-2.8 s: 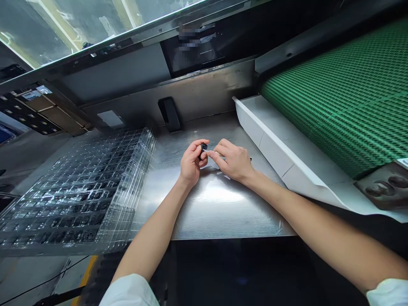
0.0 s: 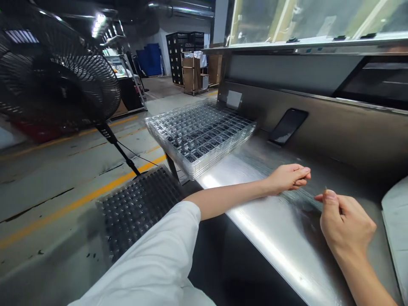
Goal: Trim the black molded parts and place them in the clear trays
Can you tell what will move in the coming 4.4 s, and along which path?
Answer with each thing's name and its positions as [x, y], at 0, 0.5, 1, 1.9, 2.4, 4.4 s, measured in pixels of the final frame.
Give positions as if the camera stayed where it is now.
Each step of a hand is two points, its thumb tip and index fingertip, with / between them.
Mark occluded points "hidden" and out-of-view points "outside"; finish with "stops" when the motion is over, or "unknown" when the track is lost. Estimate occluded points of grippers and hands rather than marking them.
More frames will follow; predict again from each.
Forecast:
white-handled trimming knife: [327, 192] hidden hidden [303, 193] [314, 199] [327, 213]
left hand: [323, 165]/[309, 177] [223, 129]/[219, 130] [182, 134]/[184, 132] [287, 153]/[299, 156] [295, 172]/[302, 177] [317, 180]/[323, 183]
right hand: [327, 192]/[316, 200] [315, 194]/[307, 197] [312, 193]/[305, 199] [307, 193]/[304, 192] [317, 190]/[312, 185] outside

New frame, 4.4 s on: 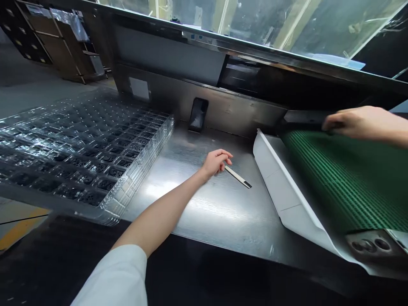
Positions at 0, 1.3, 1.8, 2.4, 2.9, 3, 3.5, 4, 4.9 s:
small black molded part: hidden outside outside outside [242, 158] [237, 158] [234, 162] [236, 162] [240, 162]
small black molded part: hidden outside outside outside [254, 163] [247, 163] hidden hidden hidden
left hand: [229, 156]/[231, 157] [240, 161]/[232, 163] [239, 163]/[232, 165] [236, 160]/[232, 163] [237, 147]/[237, 162] [238, 148]/[235, 161] [238, 158]/[231, 160] [235, 159]/[234, 159] [246, 164]/[241, 162]
right hand: [320, 121]/[323, 131] outside outside outside [241, 159]/[244, 160] [236, 157]/[238, 159] [241, 160]/[239, 158] [243, 161]/[240, 156] [244, 160]/[237, 167]

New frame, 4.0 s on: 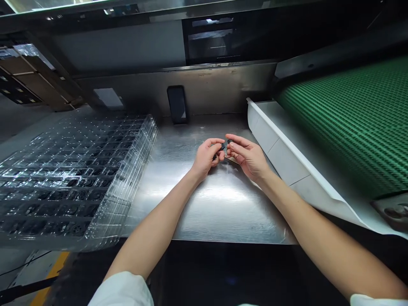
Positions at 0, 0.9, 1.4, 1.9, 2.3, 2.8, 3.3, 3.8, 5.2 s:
white-handled trimming knife: [231, 159] [231, 159] [231, 159] [231, 159] [231, 159] [231, 159] [229, 158] [228, 157] [233, 146]
small black molded part: [225, 146] [228, 145] [224, 146] [221, 147] [223, 146] [228, 150] [228, 151] [216, 145] [223, 148]
left hand: [223, 143]/[223, 143] [234, 146]/[231, 144] [227, 142]/[226, 142] [223, 138]/[224, 143] [223, 138]/[227, 145] [231, 146]/[228, 147] [234, 148]/[233, 151] [219, 142]/[223, 141] [226, 144]/[227, 143]
right hand: [229, 144]/[227, 138] [229, 142]/[228, 151] [226, 146]/[224, 147] [224, 147]/[226, 152] [227, 144]/[228, 151] [230, 141]/[231, 149] [227, 143]/[224, 147] [225, 154]/[225, 149] [228, 146]/[229, 150]

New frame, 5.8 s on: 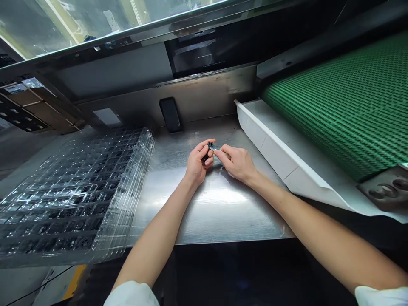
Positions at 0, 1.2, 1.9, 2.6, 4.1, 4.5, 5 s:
small black molded part: [211, 146] [211, 147] [213, 161] [209, 161] [206, 159] stops
small black molded part: hidden hidden [221, 146] [211, 150] stops
left hand: [211, 144]/[214, 140] [212, 144]/[215, 142] [218, 148]/[223, 144] [210, 146]/[214, 148] [213, 144]/[216, 143] stops
right hand: [216, 150]/[226, 160] [217, 149]/[225, 158] [216, 148]/[221, 155] [212, 156]/[213, 153] [221, 142]/[224, 153] [215, 150]/[224, 160] [216, 149]/[225, 159]

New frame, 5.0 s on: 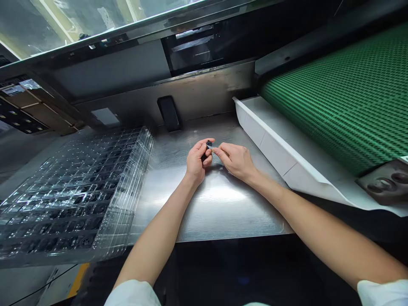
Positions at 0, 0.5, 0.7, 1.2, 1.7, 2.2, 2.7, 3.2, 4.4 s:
small black molded part: [203, 157] [204, 158] [202, 158] hidden hidden hidden [57, 197] hidden hidden
small black molded part: [209, 144] [209, 145] [207, 145] [219, 148] [166, 164] [113, 180] [57, 197] [56, 189] hidden
left hand: [209, 141]/[212, 140] [209, 141]/[213, 141] [208, 142]/[211, 141] [218, 144]/[219, 147] [206, 135]/[210, 147] [101, 162]/[108, 168] [67, 201]/[68, 194] [66, 196]/[66, 188] [195, 128]/[200, 127]
right hand: [214, 147]/[224, 157] [214, 147]/[225, 157] [218, 144]/[226, 155] [213, 150]/[219, 155] [218, 149]/[220, 148] [213, 155]/[215, 157] [212, 158]/[214, 159] [211, 160]/[213, 160] [216, 154]/[213, 152]

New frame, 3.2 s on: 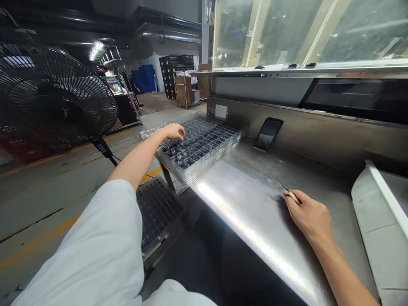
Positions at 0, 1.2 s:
left hand: [182, 140]/[183, 136] [299, 158]/[303, 160]
right hand: [285, 193]/[284, 196] [295, 193]/[290, 189]

